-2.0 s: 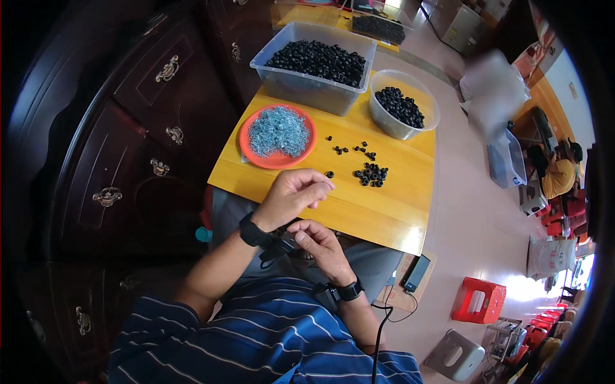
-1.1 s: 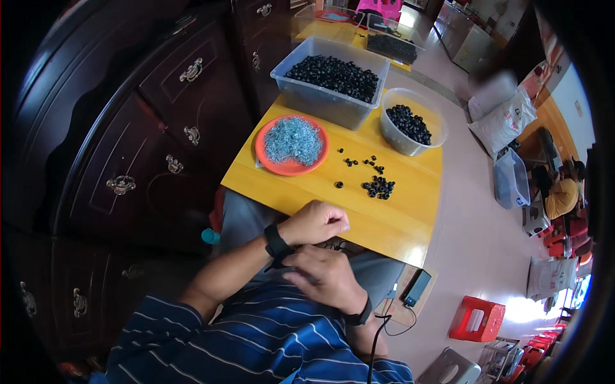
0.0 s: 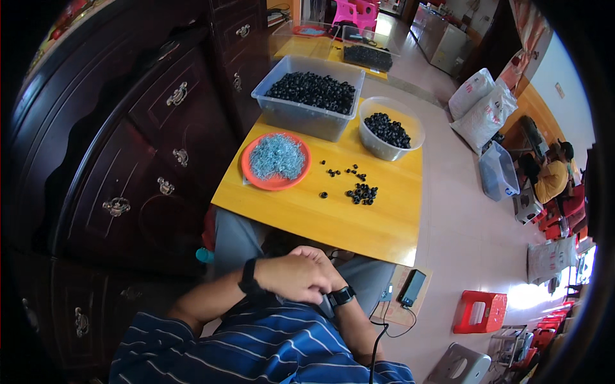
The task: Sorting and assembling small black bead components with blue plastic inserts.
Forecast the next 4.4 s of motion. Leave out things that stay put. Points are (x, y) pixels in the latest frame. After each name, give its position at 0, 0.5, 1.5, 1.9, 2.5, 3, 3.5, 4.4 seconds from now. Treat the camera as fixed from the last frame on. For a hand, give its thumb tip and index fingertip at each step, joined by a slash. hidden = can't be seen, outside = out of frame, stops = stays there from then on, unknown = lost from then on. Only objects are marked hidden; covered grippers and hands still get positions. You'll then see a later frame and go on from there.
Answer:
black strap-on device with cable: (253, 286) (280, 260) (343, 245) (370, 218) (501, 275) (469, 278) (455, 295) (447, 285)
left hand: (318, 298)/(324, 288) (319, 204)/(317, 203) (270, 316)/(292, 302) (327, 277)/(335, 258) (292, 235)/(288, 243) (338, 245)/(338, 247) (347, 271)/(357, 261) (341, 247)/(340, 245)
right hand: (295, 266)/(291, 261) (271, 279)/(276, 240) (340, 256)/(342, 239) (374, 238)/(372, 202) (496, 296)/(501, 263) (468, 290)/(471, 266) (451, 302)/(459, 289) (448, 287)/(453, 274)

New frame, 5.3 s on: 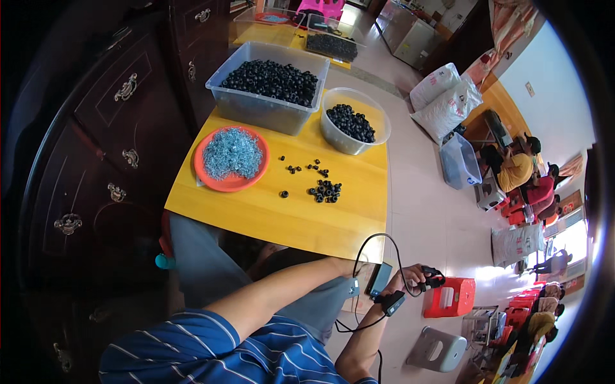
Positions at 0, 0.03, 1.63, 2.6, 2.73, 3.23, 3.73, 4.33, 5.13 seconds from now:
black strap-on device with cable: (431, 278) (432, 275) hidden hidden hidden hidden hidden (99, 264) (75, 240)
left hand: (366, 279)/(364, 273) (365, 282)/(363, 276) (165, 320)/(165, 320) (125, 338)/(124, 338) (121, 337)/(120, 337) (109, 328)/(107, 327) unknown
right hand: (422, 286)/(429, 273) (423, 284)/(429, 269) outside (313, 342)/(308, 342) (322, 326)/(318, 325) (308, 317)/(310, 313) (310, 324)/(322, 319) (300, 379)/(299, 379) (342, 321)/(335, 322)

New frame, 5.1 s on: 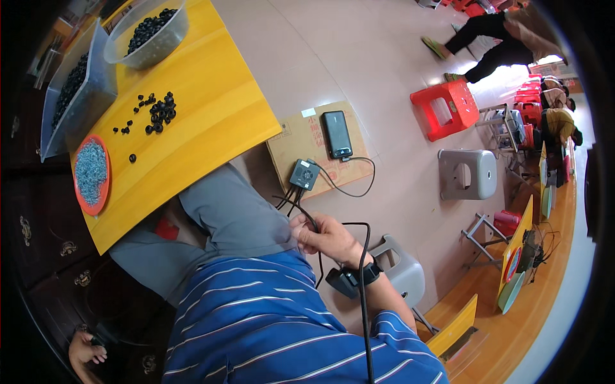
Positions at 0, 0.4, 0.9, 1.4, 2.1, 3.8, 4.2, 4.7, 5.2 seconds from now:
black strap-on device with cable: (99, 338) (88, 339) (87, 337) (54, 311) (49, 307) hidden (55, 283) (99, 263) (128, 239)
left hand: (102, 351)/(100, 349) (88, 352)/(87, 351) (88, 348)/(87, 347) (55, 330)/(48, 320) (49, 325)/(42, 313) unknown
right hand: (294, 233)/(292, 235) (315, 209)/(307, 218) (301, 169)/(294, 183) (330, 299)/(328, 295) (325, 266)/(326, 265) (318, 257)/(321, 262) (326, 244)/(326, 235) (177, 251)/(162, 224) (145, 237)/(137, 218)

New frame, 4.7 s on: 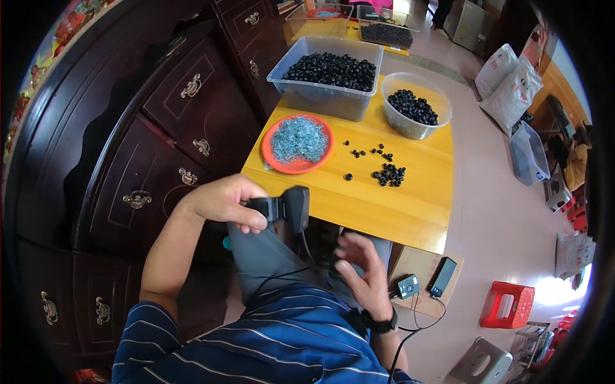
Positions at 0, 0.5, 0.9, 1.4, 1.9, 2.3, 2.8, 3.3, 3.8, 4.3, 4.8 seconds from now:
black strap-on device with cable: (283, 208) (314, 221) (316, 226) (324, 219) (340, 215) (325, 222) (311, 222) (307, 226) (315, 225) (289, 241) (309, 253)
left hand: (262, 225)/(262, 224) (297, 241)/(306, 216) (306, 219)/(311, 210) (322, 215)/(326, 214) (321, 208)/(320, 205) (317, 222)/(329, 209) (303, 212)/(307, 187) (303, 206)/(306, 180) (317, 205)/(312, 163) (297, 169)/(311, 147) (376, 269)/(388, 269)
right hand: (341, 265)/(349, 240) (327, 234)/(325, 214) (333, 233)/(328, 215) (338, 233)/(345, 201) (333, 230)/(344, 209) (324, 235)/(338, 210) (310, 237)/(325, 213) (309, 242)/(324, 223) (308, 242)/(325, 225) (291, 249)/(300, 229) (344, 221)/(329, 219)

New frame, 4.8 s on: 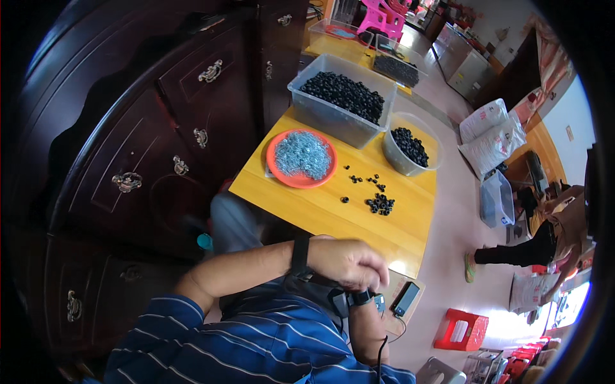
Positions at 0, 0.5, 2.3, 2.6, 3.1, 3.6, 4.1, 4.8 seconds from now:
black strap-on device with cable: (302, 264) (322, 280) (290, 262) (287, 260) (286, 257) (283, 256) (261, 247) (301, 267)
left hand: (374, 284)/(382, 285) (345, 346)/(348, 345) (348, 252)/(349, 259) (344, 244)/(347, 250) (330, 200)/(339, 205) (330, 214)/(333, 209) (298, 184)/(308, 183) (365, 268)/(365, 247)
right hand: (340, 239)/(325, 235) (325, 260)/(307, 259) (295, 266)/(300, 264) (291, 267)/(293, 269) (302, 260)/(303, 256) (286, 266)/(284, 263) (366, 235)/(353, 228) (394, 214)/(392, 209)

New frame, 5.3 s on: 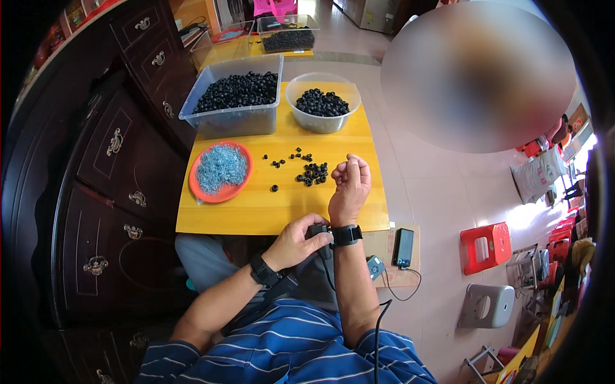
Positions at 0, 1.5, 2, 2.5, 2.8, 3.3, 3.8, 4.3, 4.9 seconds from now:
black strap-on device with cable: (273, 278) (234, 239) (251, 219) (198, 232) (207, 224) (214, 218) (211, 216) (209, 216) (201, 229)
left hand: (331, 236)/(329, 225) (272, 201)/(267, 190) (282, 186)/(281, 175) (219, 193)/(217, 192) (229, 189)/(226, 188) (234, 187)/(232, 189) (233, 186)/(233, 188) (234, 189)/(233, 191) (226, 184)/(224, 183)
right hand: (354, 160)/(350, 157) (334, 187)/(330, 186) (317, 196)/(314, 193) (313, 195)/(311, 194) (313, 197)/(312, 196) (313, 191)/(312, 191) (311, 185)/(316, 182) (306, 188)/(311, 184) (300, 190)/(306, 185)

